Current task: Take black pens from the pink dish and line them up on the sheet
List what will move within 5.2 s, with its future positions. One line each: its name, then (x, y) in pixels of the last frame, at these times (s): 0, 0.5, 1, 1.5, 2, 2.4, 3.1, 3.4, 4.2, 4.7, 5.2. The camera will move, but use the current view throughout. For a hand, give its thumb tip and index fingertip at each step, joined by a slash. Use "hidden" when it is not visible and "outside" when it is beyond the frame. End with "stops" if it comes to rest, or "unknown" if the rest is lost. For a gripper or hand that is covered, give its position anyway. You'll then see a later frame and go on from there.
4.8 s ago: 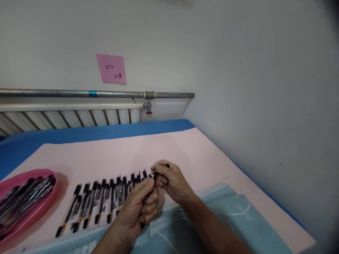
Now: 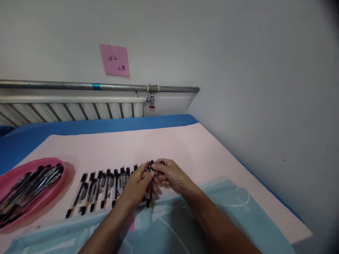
black pen with clear barrel: (150, 188) (161, 177) (157, 179) stops
black pen cap: (163, 164) (167, 159) (164, 160) (164, 160) (162, 159) (162, 159) (166, 175) (165, 166) (160, 171) stops
thin pen ink refill: (152, 193) (163, 178) (161, 179) (161, 180) (159, 179) (161, 179) (159, 179) hidden hidden hidden hidden
left hand: (156, 170)/(152, 162) (138, 159)/(140, 159) (139, 160)/(141, 161) (141, 161)/(142, 162) (142, 162)/(143, 164) (141, 163)/(144, 165) (142, 164)/(143, 169) (141, 165)/(143, 168) (141, 166)/(143, 170) (126, 158)/(127, 158) (48, 171)/(44, 174)
right hand: (152, 165)/(156, 168) (159, 163)/(163, 165) (155, 163)/(161, 167) (157, 163)/(160, 166) (156, 161)/(158, 165) (157, 161)/(157, 165) (163, 180)/(165, 184) (162, 168)/(160, 165) (163, 173)/(160, 173) (164, 170)/(161, 172) (162, 167)/(162, 171)

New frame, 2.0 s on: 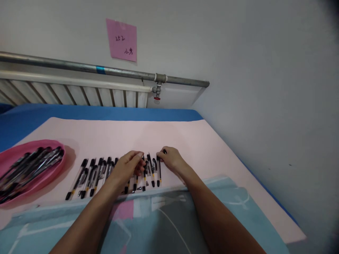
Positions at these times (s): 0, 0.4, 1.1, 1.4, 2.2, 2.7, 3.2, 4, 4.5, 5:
black pen cap: (165, 152) (164, 152) (168, 168) (167, 159) (162, 164) stops
left hand: (145, 152)/(146, 155) (144, 154)/(146, 156) (145, 155)/(145, 160) (144, 155)/(145, 159) (144, 157)/(144, 161) (128, 148)/(129, 147) (48, 153)/(44, 155) (59, 153)/(46, 158) unknown
right hand: (158, 153)/(160, 157) (159, 153)/(159, 157) (164, 172)/(166, 176) (163, 161)/(162, 157) (165, 166)/(162, 165) (166, 163)/(162, 165) (164, 160)/(164, 163) (166, 162)/(164, 166) (166, 160)/(164, 163) (157, 153)/(149, 158)

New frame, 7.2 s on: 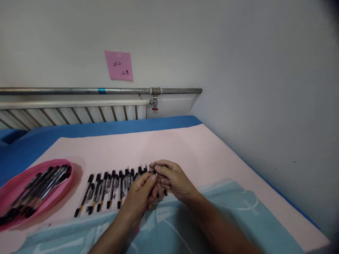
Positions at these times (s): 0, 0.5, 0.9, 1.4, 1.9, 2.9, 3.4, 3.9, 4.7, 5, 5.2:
black pen with clear barrel: (151, 185) (151, 184) (151, 184) (151, 184) (152, 188) (147, 194) (143, 194) (144, 199) (171, 174) (168, 175) (168, 175)
black pen cap: hidden hidden hidden (167, 169) (166, 168) (166, 167) (165, 168) (164, 170) (174, 154) (173, 155) (173, 161)
thin pen ink refill: hidden hidden hidden hidden (167, 166) hidden hidden hidden (173, 164) (172, 163) (173, 172)
left hand: (157, 173)/(156, 184) (157, 174)/(155, 188) (158, 174)/(155, 187) (158, 176)/(154, 189) (163, 180)/(158, 194) (160, 180)/(158, 183) (156, 177)/(149, 186) (160, 184)/(157, 189) (153, 172)/(155, 180) stops
right hand: (155, 166)/(152, 166) (153, 167)/(153, 168) (154, 167)/(152, 168) (152, 167)/(154, 170) (174, 150)/(175, 153) (155, 166)/(155, 168) (172, 154)/(173, 156) (152, 173)/(154, 176) (168, 154)/(173, 159) (167, 155)/(171, 161) (167, 162)/(172, 168)

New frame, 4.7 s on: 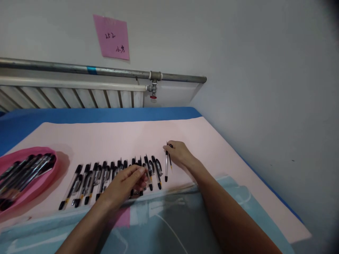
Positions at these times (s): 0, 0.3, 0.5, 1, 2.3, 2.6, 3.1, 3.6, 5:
black pen cap: (171, 146) (170, 147) (169, 154) (175, 161) (172, 160) (166, 164) stops
thin pen ink refill: (169, 158) (168, 157) (170, 167) (167, 168) (167, 168) hidden hidden hidden hidden
left hand: (147, 167)/(149, 174) (147, 167)/(149, 174) (147, 168)/(150, 175) (148, 171)/(149, 181) (149, 177)/(148, 187) (140, 168)/(141, 169) (27, 161)/(32, 160) unknown
right hand: (165, 147)/(170, 151) (163, 147)/(167, 154) (163, 155)/(168, 161) (170, 164)/(172, 168) (169, 162)/(169, 164) (171, 165)/(170, 165) (168, 159)/(168, 162) (168, 160)/(169, 165) (153, 163)/(147, 172)

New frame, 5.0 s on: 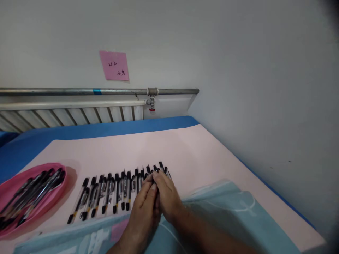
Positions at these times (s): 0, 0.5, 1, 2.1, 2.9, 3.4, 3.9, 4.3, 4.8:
black pen with clear barrel: (156, 189) (156, 194) (152, 191) (148, 202) (147, 201) (147, 200) (151, 195) (147, 187) (150, 192)
black pen cap: hidden hidden (177, 159) (167, 173) (168, 173) (169, 173) (180, 165) (181, 163) (184, 160)
left hand: (155, 183)/(157, 177) (159, 182)/(158, 176) (159, 183)/(160, 191) (156, 182)/(154, 191) (155, 182)/(153, 192) (155, 182)/(153, 193) (159, 185)/(159, 193) (154, 179)/(151, 188) (159, 185)/(154, 197)
right hand: (154, 172)/(149, 181) (155, 172)/(151, 180) (175, 154)/(172, 153) (154, 172)/(158, 174) (154, 173)/(156, 176) (154, 172)/(152, 173) (168, 160)/(168, 162) (169, 160)/(171, 162) (173, 159)/(175, 159)

